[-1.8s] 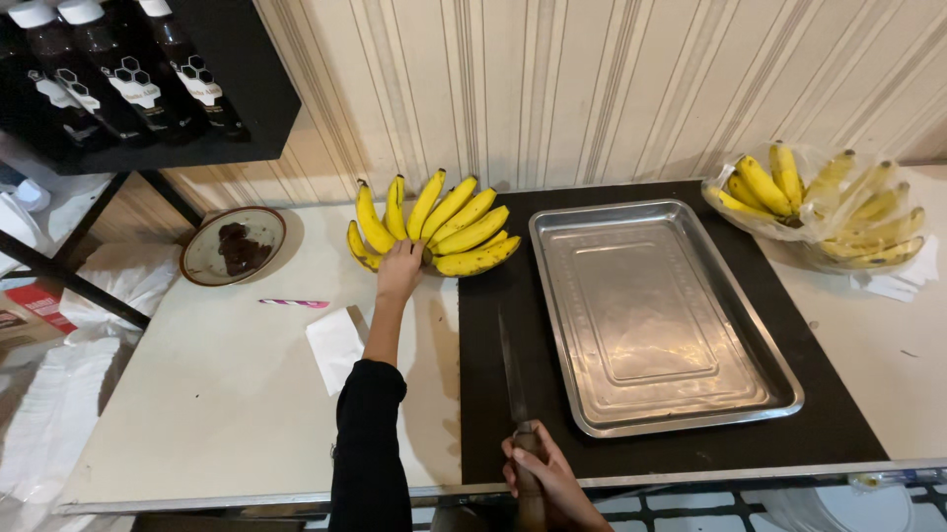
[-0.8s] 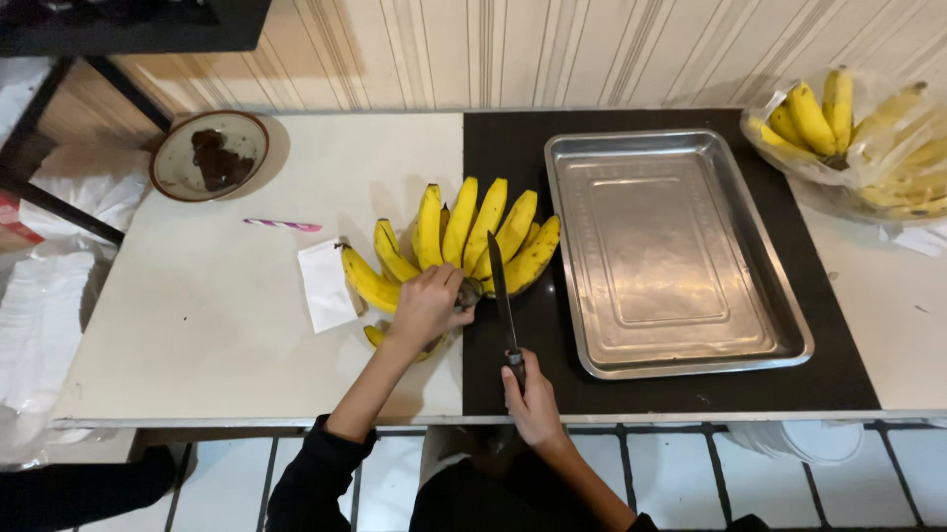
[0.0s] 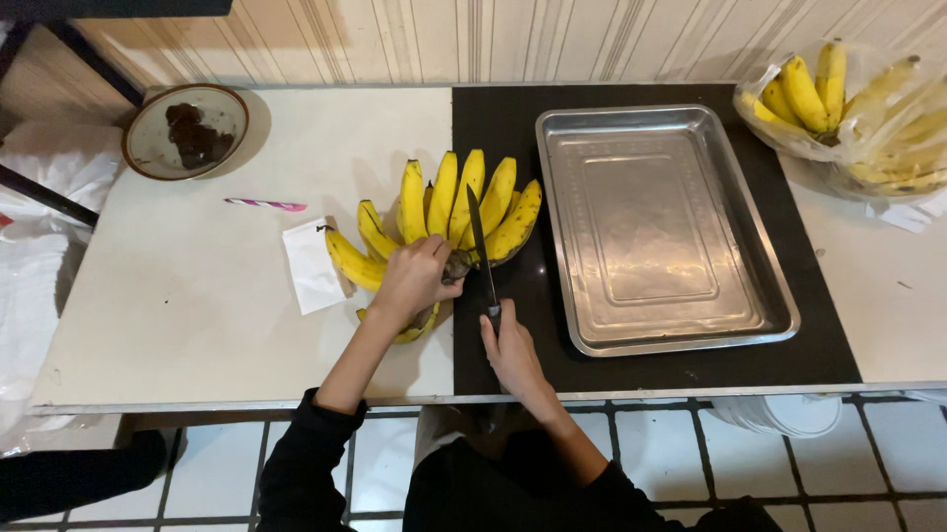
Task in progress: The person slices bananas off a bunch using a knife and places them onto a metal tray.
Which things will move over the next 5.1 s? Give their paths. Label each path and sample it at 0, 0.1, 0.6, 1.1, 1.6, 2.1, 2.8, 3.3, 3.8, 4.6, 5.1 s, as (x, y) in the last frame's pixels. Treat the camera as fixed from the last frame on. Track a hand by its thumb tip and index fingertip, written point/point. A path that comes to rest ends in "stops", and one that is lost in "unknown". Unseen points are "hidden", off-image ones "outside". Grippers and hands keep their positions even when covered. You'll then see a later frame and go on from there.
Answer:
long knife with wooden handle: (484, 266) (482, 262) (481, 263) (515, 291) (590, 273) (627, 278) (521, 308) (519, 303) (515, 305) (536, 285) (609, 278)
metal tray: (657, 226) (657, 226) (657, 226) (657, 226) (671, 217) (685, 207) stops
single yellow banana: hidden hidden hidden (549, 258) (549, 258) (563, 272) (506, 332) (516, 343) (519, 345) (517, 340) (551, 313)
left hand: (454, 283)/(448, 250) (455, 281)/(447, 250) (462, 289)/(455, 257) (435, 274)/(436, 243) (548, 289)/(535, 265) (575, 273)/(545, 243) (529, 340)/(507, 308) (534, 353)/(518, 317) (539, 356)/(521, 321) (535, 346)/(514, 320) (565, 293)/(544, 267)
right hand: (486, 319)/(490, 316) (488, 313)/(492, 312) (483, 309)/(490, 310) (512, 336)/(505, 336) (582, 312)/(576, 313) (612, 319)/(608, 313) (550, 347)/(547, 303) (538, 340)/(539, 310) (541, 333)/(547, 319) (554, 319)/(562, 307) (617, 310)/(622, 281)

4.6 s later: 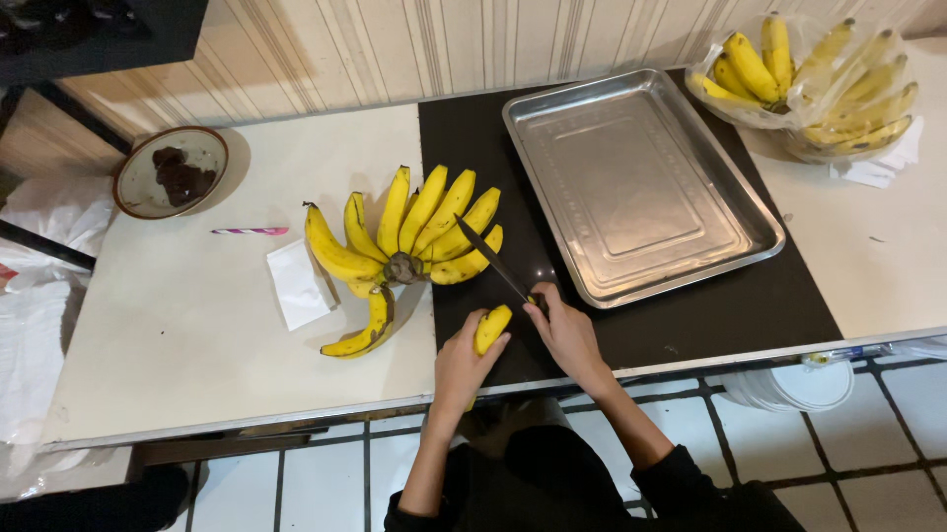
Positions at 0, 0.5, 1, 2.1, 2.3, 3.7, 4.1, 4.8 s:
bunch of yellow bananas: (401, 244) (401, 244) (401, 244) (411, 229) (410, 227) (403, 234) (409, 244) (409, 244)
long knife with wooden handle: (506, 276) (571, 261) (635, 273) (444, 268) (438, 262) (451, 256) (576, 273) (517, 276)
single yellow banana: (490, 330) (518, 300) (614, 235) (598, 236) stops
single yellow banana: hidden hidden hidden hidden hidden (511, 268) (520, 260) (500, 293)
left hand: (508, 334)/(488, 312) (531, 280)/(511, 259) (625, 229)/(607, 201) (418, 261)/(410, 232) (417, 257)/(407, 227) (426, 265)/(417, 236) (517, 278)/(502, 244) (504, 307)/(491, 282)
right hand: (526, 307)/(534, 296) (581, 290)/(585, 263) (640, 304)/(637, 284) (430, 299)/(429, 307) (429, 294)/(431, 300) (444, 284)/(445, 292) (556, 304)/(549, 306) (531, 308)/(530, 276)

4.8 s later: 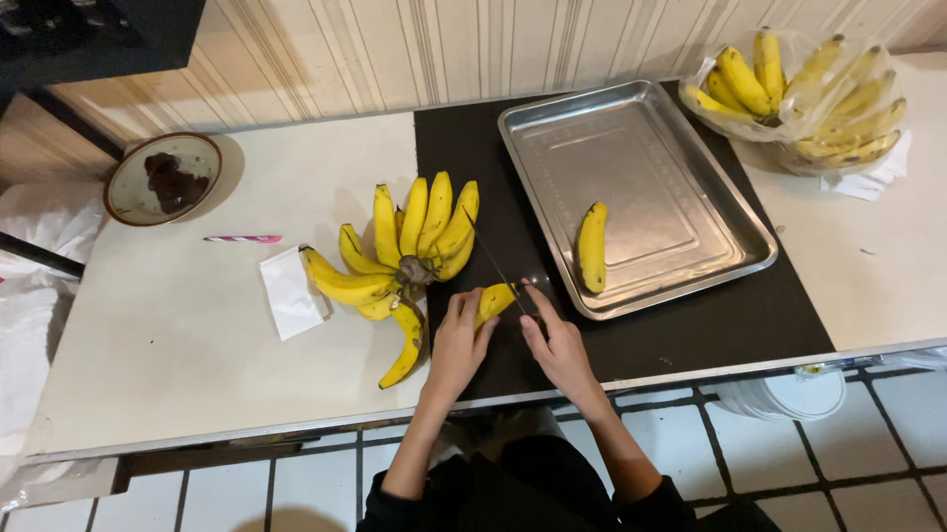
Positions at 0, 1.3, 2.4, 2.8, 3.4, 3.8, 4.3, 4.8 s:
long knife with wooden handle: (509, 285) (498, 291) (619, 277) (478, 277) (457, 275) (449, 272) (435, 258) (533, 268)
single yellow banana: (493, 301) (484, 317) (644, 247) (630, 258) stops
left hand: (496, 316)/(483, 291) (489, 329)/(476, 303) (639, 254)/(628, 243) (435, 276)/(415, 260) (429, 279)/(415, 259) (429, 280)/(414, 258) (430, 279)/(416, 257) (499, 223)/(474, 195)
right hand: (523, 318)/(522, 285) (510, 317)/(510, 307) (620, 307)/(615, 289) (494, 291)/(488, 297) (473, 288)/(470, 294) (460, 276)/(457, 289) (449, 271)/(452, 275) (545, 286)/(528, 280)

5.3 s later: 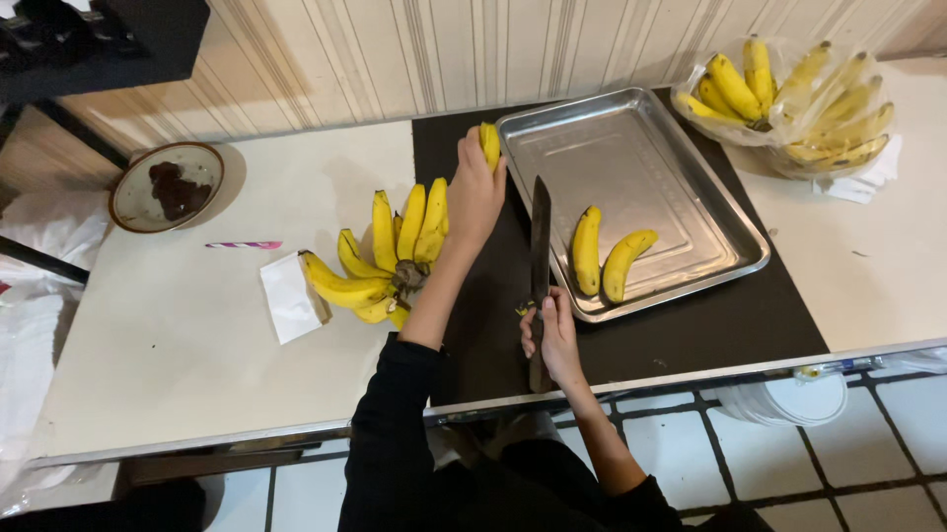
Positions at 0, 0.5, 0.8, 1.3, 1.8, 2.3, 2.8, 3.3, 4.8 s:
long knife with wooden handle: (539, 281) (511, 273) (510, 290) (505, 294) (508, 296) (636, 282) (527, 302) (432, 285) (440, 278)
single yellow banana: (487, 151) (480, 309) (471, 314) (467, 321) (471, 337) (593, 226) (607, 230) stops
left hand: (502, 156)/(476, 130) (519, 314)/(509, 291) (500, 318)/(499, 291) (495, 329)/(502, 295) (499, 341)/(492, 304) (607, 230)/(563, 192) (442, 277)/(436, 250) (407, 270)/(397, 240) (423, 256)/(399, 236)
right hand: (551, 299)/(537, 292) (537, 302)/(531, 264) (528, 314)/(517, 284) (517, 312)/(515, 301) (515, 306)/(514, 295) (636, 308)/(619, 291) (543, 311)/(505, 331) (444, 291)/(436, 291) (444, 278)/(436, 285)

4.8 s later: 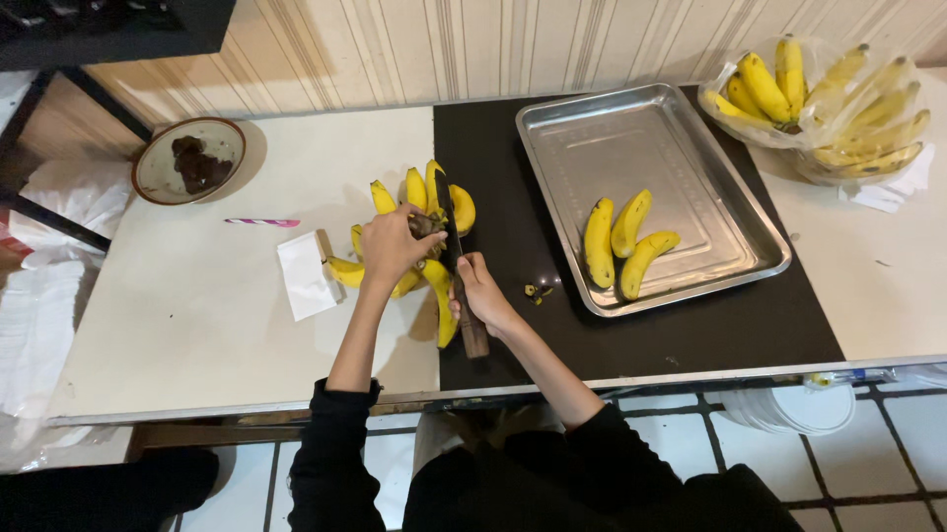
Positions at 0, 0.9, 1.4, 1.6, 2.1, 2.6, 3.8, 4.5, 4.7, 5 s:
long knife with wooden handle: (457, 260) (554, 270) (570, 250) (550, 256) (533, 264) (538, 274) (553, 285) (459, 276) (459, 283) (454, 292)
single yellow banana: (463, 208) (463, 208) (543, 224) (552, 261) (531, 282) (511, 294) (577, 224) stops
banana with brown-streaked peel: hidden hidden hidden hidden hidden hidden (451, 302) (445, 314) (443, 320) (444, 330)
left hand: (443, 237)/(419, 215) (502, 224)/(481, 194) (527, 235)/(519, 206) (531, 275)/(527, 246) (516, 298)/(516, 263) (506, 311)/(497, 280) (464, 301)/(429, 303) (470, 328)/(421, 287) (464, 340)/(427, 298) (457, 349)/(436, 302)
right hand: (461, 260)/(453, 267) (560, 287)/(550, 280) (572, 277)/(576, 242) (555, 279)/(559, 238) (543, 294)/(544, 265) (539, 291)/(546, 273) (559, 286)/(558, 261) (485, 287)/(489, 301) (485, 292)/(488, 301) (466, 297)/(470, 300)

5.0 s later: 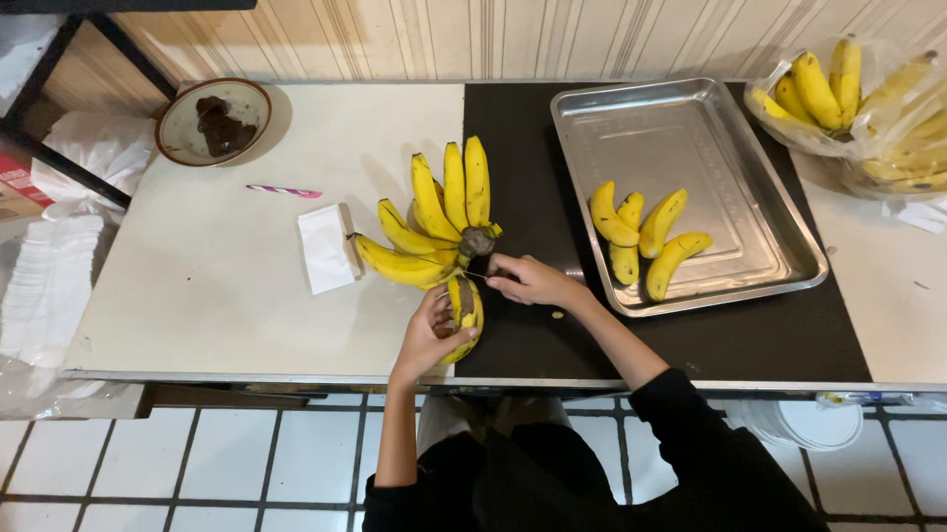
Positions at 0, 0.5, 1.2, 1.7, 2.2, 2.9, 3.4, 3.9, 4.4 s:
long knife with wooden handle: (476, 275) (520, 257) (542, 292) (539, 296) (539, 289) (558, 307) (658, 326) (542, 299) (470, 290)
banana with brown-streaked peel: (465, 313) (453, 316) (481, 279) (480, 295) (484, 303) (490, 283) (675, 196) (656, 200) (656, 200)
left hand: (475, 333)/(457, 284) (418, 296)/(428, 283) (479, 275)/(451, 277) (490, 284)/(462, 296) (495, 292)/(468, 302) (498, 270)/(466, 270) (657, 203)/(660, 189) (447, 252)/(441, 239) (445, 265)/(431, 240)
right hand: (489, 281)/(492, 285) (544, 273)/(509, 258) (550, 308)/(532, 286) (549, 308)/(537, 289) (545, 305)/(534, 291) (563, 296)/(544, 314) (646, 330)/(639, 353) (546, 314)/(535, 327) (469, 312)/(477, 313)

